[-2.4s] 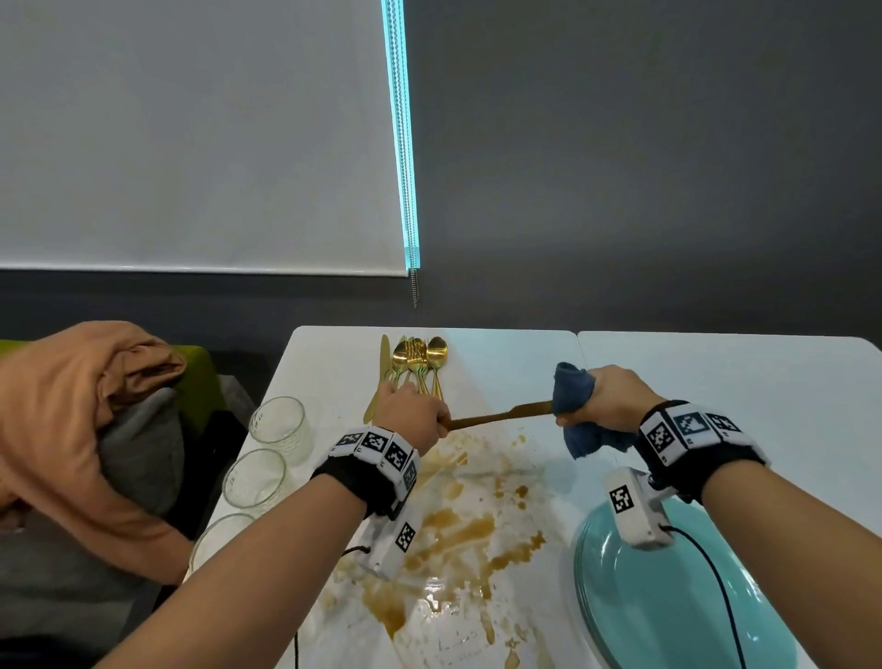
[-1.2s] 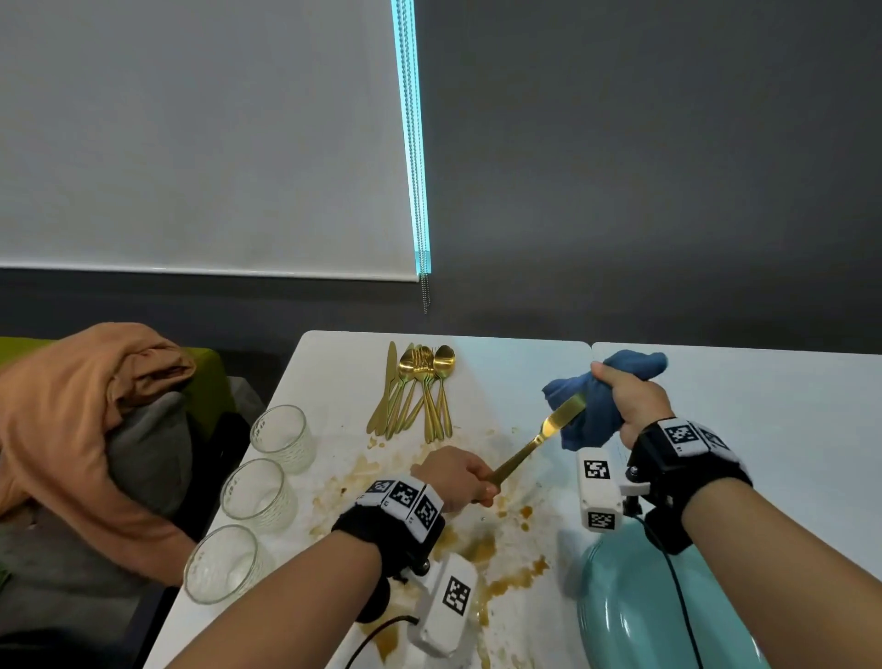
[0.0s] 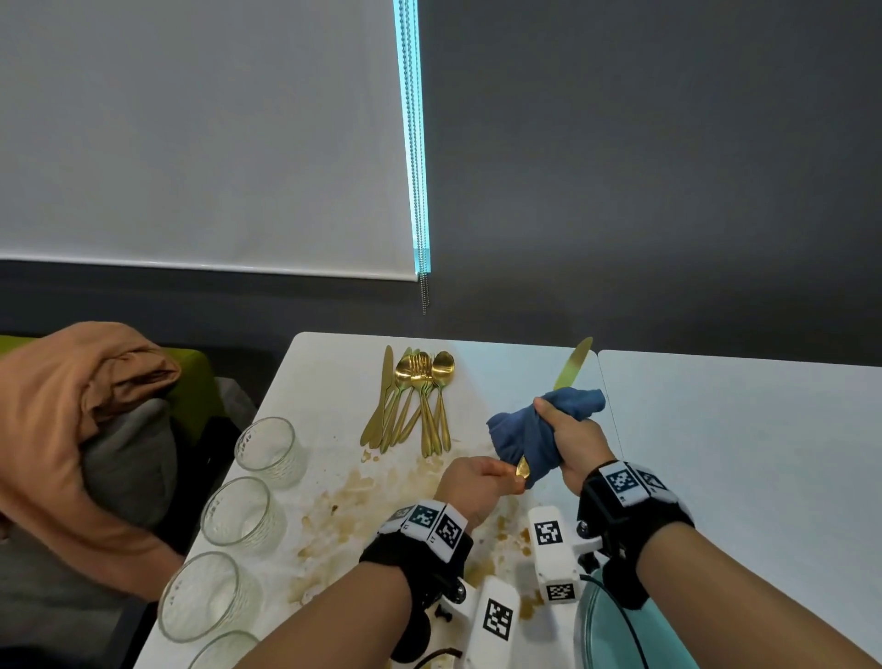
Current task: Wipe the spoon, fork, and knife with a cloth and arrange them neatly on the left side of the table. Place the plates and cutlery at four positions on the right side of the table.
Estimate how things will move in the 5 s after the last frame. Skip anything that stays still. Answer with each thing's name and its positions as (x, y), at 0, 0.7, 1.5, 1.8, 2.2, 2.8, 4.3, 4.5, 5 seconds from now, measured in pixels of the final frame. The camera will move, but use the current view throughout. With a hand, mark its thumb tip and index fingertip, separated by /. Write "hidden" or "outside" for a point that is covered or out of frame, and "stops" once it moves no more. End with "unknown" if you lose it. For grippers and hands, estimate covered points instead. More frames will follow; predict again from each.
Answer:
blue cloth: (535, 428) (523, 464) (527, 420) (531, 424) (532, 425) (581, 477) (343, 368) (337, 377) (315, 374)
gold knife: (555, 400) (502, 390) (381, 376) (388, 381) (380, 396) stops
left hand: (523, 485)/(522, 477) (490, 396)/(488, 402) (383, 401)/(383, 406) (385, 413)/(384, 418) (444, 379)/(435, 380) (582, 455)/(571, 446) (357, 377)/(354, 373) (346, 388)/(339, 386) (342, 412)/(332, 382)
right hand: (537, 400)/(546, 423) (492, 437)/(509, 447) (499, 404)/(518, 411) (504, 407)/(521, 418) (532, 370)/(519, 395) (596, 428)/(587, 450) (554, 401)/(551, 405) (537, 407)/(534, 411) (524, 407)/(521, 409)

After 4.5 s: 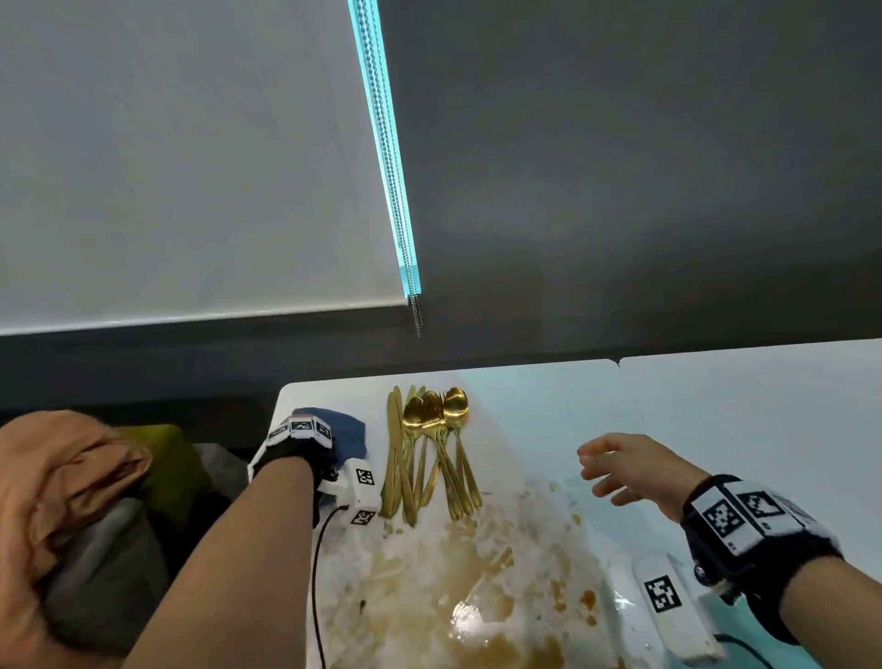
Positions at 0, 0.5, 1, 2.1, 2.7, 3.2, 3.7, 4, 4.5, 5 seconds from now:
blue cloth: (338, 435) (313, 439) (312, 450) stops
teal plate: (758, 641) (758, 641) (758, 641) outside (821, 637) (869, 590) outside outside outside outside
teal plate: hidden hidden hidden hidden hidden (819, 589) (853, 502) outside outside outside
left hand: (350, 447)/(340, 444) (351, 480)/(333, 443) (444, 413)/(426, 395) outside (750, 581)/(776, 613) (742, 498)/(743, 507) (792, 447)/(753, 448) (852, 467)/(813, 464) outside/(880, 486) outside
right hand: (583, 457)/(579, 461) (567, 458)/(563, 459) (655, 497)/(652, 498) outside outside outside outside outside outside outside

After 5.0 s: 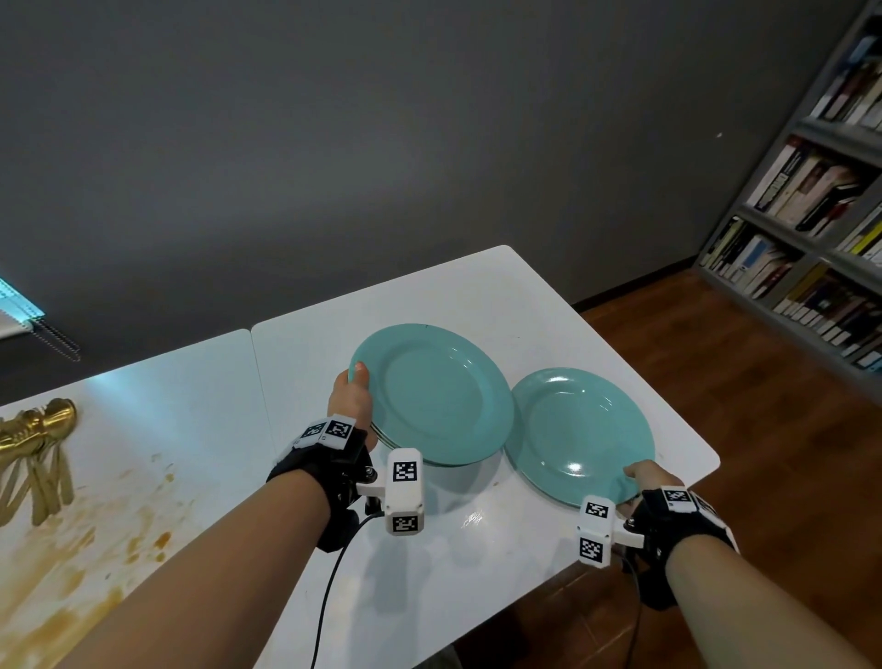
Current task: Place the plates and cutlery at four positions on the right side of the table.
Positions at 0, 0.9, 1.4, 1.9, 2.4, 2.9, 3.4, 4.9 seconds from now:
teal plate: (431, 393) (396, 429) (379, 474) (411, 501) (412, 513) (404, 521) (376, 543) (376, 543)
teal plate: hidden hidden (174, 500) (134, 519) (156, 515) (190, 501) (285, 457) (430, 301)
left hand: (359, 364)/(366, 368) (290, 414)/(306, 420) (64, 490)/(81, 504) outside/(14, 543) (13, 513)/(53, 517) (52, 495)/(86, 500) (171, 429)/(213, 435) (235, 332)/(260, 353)
right hand: (626, 472)/(632, 479) (462, 425)/(449, 423) (416, 509)/(398, 506) (441, 549)/(426, 553) (428, 574)/(429, 583) (408, 590)/(418, 597) (355, 444)/(360, 458) (474, 310)/(475, 308)

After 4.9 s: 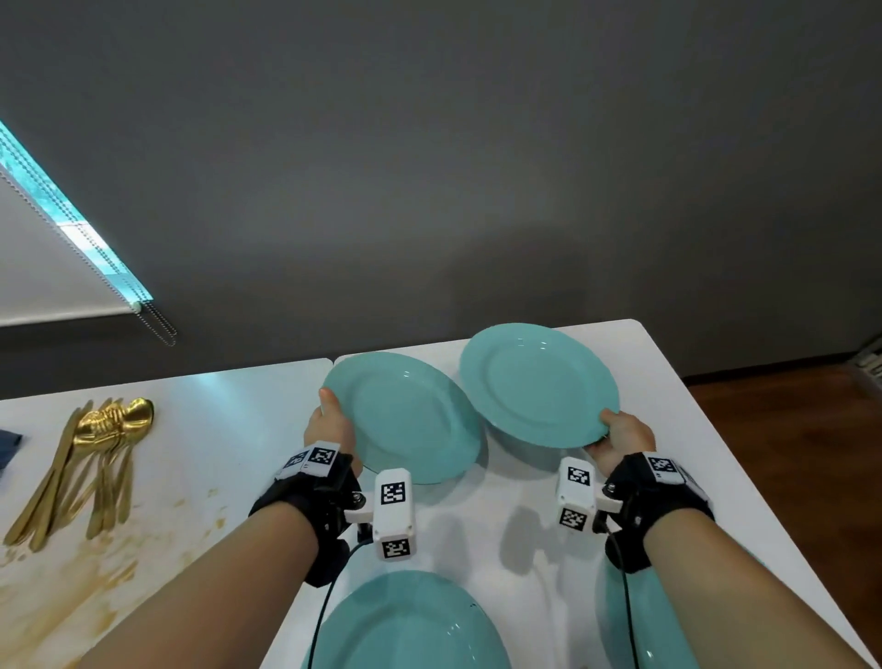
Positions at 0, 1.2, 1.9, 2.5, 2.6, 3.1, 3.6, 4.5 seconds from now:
teal plate: (539, 385) (590, 396) stops
teal plate: (402, 417) (388, 430) (392, 447) (392, 422) (393, 422) (394, 423) (385, 423) (381, 425)
left hand: (319, 386)/(339, 405) (302, 400)/(327, 417) (296, 421)/(329, 448) (189, 476)/(237, 489) (188, 479)/(237, 491) (218, 474)/(263, 489) (234, 475)/(269, 491) (111, 500)/(95, 513)
right hand: (596, 417)/(595, 408) (604, 415)/(626, 428) (465, 443)/(453, 448) (447, 430)/(441, 429) (448, 430)/(442, 428) (430, 437)/(433, 436) (423, 451)/(423, 448) (362, 486)/(372, 476)

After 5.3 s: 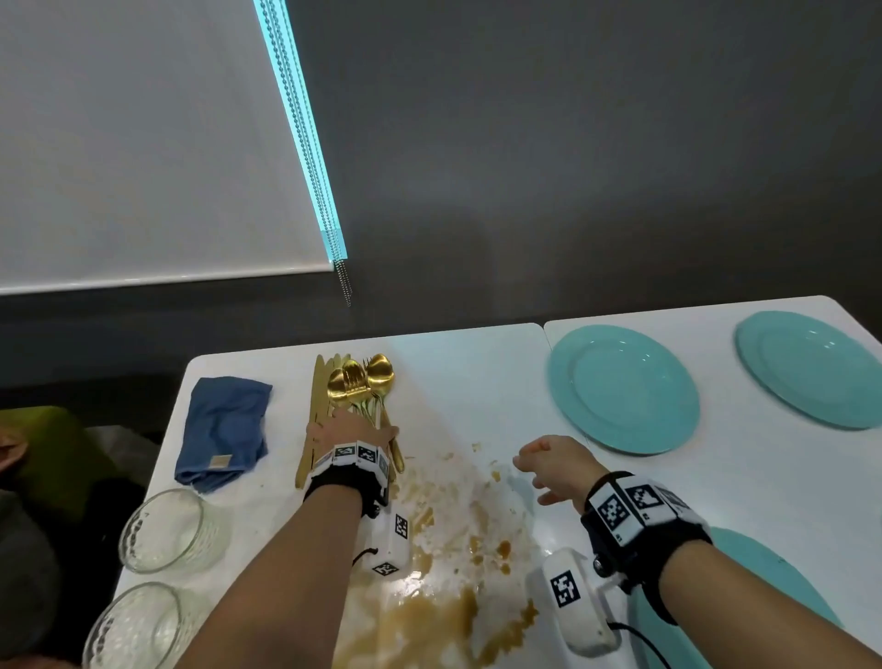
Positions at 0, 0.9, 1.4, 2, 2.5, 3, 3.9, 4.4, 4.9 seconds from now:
bunch of gold spoons and forks: (361, 407) (387, 411) (472, 429) (621, 483) (763, 490) outside (868, 495) outside outside
left hand: (400, 420)/(347, 429) (393, 435)/(388, 427) (483, 430)/(483, 438) (643, 493)/(643, 488) (796, 502)/(787, 492) outside (879, 487)/outside outside outside
right hand: (517, 455)/(519, 453) (544, 469)/(542, 471) (547, 464)/(543, 467) (632, 470)/(643, 489) (785, 480)/(790, 496) outside outside outside outside

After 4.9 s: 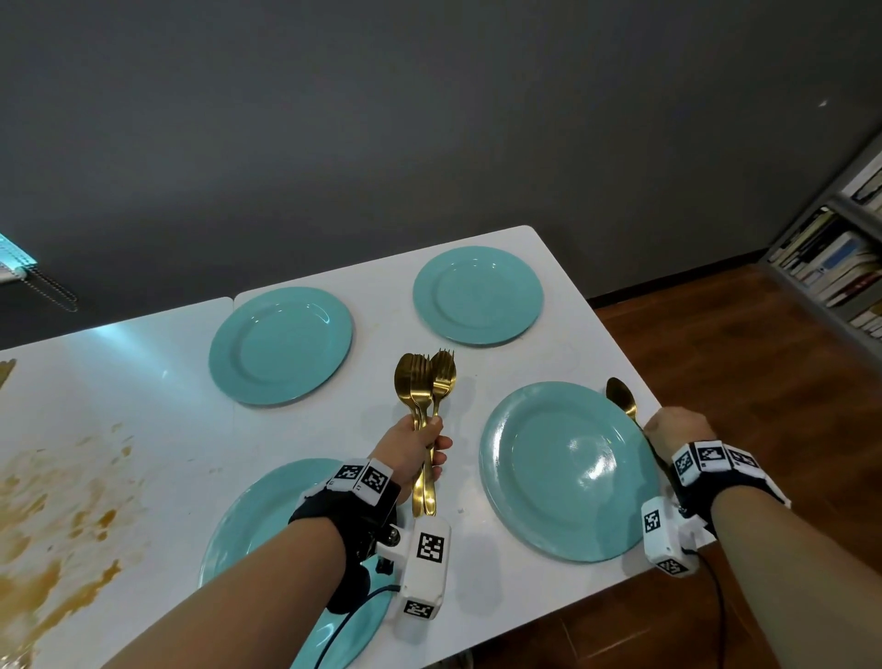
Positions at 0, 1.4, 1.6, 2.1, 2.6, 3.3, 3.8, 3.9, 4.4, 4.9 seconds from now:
bunch of gold spoons and forks: (425, 428) (416, 455) (408, 464) (349, 463) (335, 475) (331, 481) (332, 482) (332, 481) (343, 483) (315, 495)
gold fork: hidden (426, 445) (417, 457) (452, 490) (463, 503) (466, 504) (470, 503) (471, 503) (457, 499) (442, 494)
left hand: (436, 417)/(441, 425) (431, 453)/(445, 444) (421, 461)/(433, 460) (358, 464)/(364, 467) (344, 475)/(347, 479) (341, 479)/(348, 481) (342, 480)/(349, 481) (343, 480)/(349, 482) (356, 481)/(360, 486) (323, 495)/(342, 502)
right hand: (650, 433)/(656, 447) (421, 430)/(432, 451) (413, 442)/(424, 466) (449, 476)/(464, 490) (459, 500)/(477, 498) (485, 494)/(488, 492) (488, 499)/(490, 494) (490, 498)/(490, 494) (414, 472)/(417, 476) (330, 490)/(327, 498)

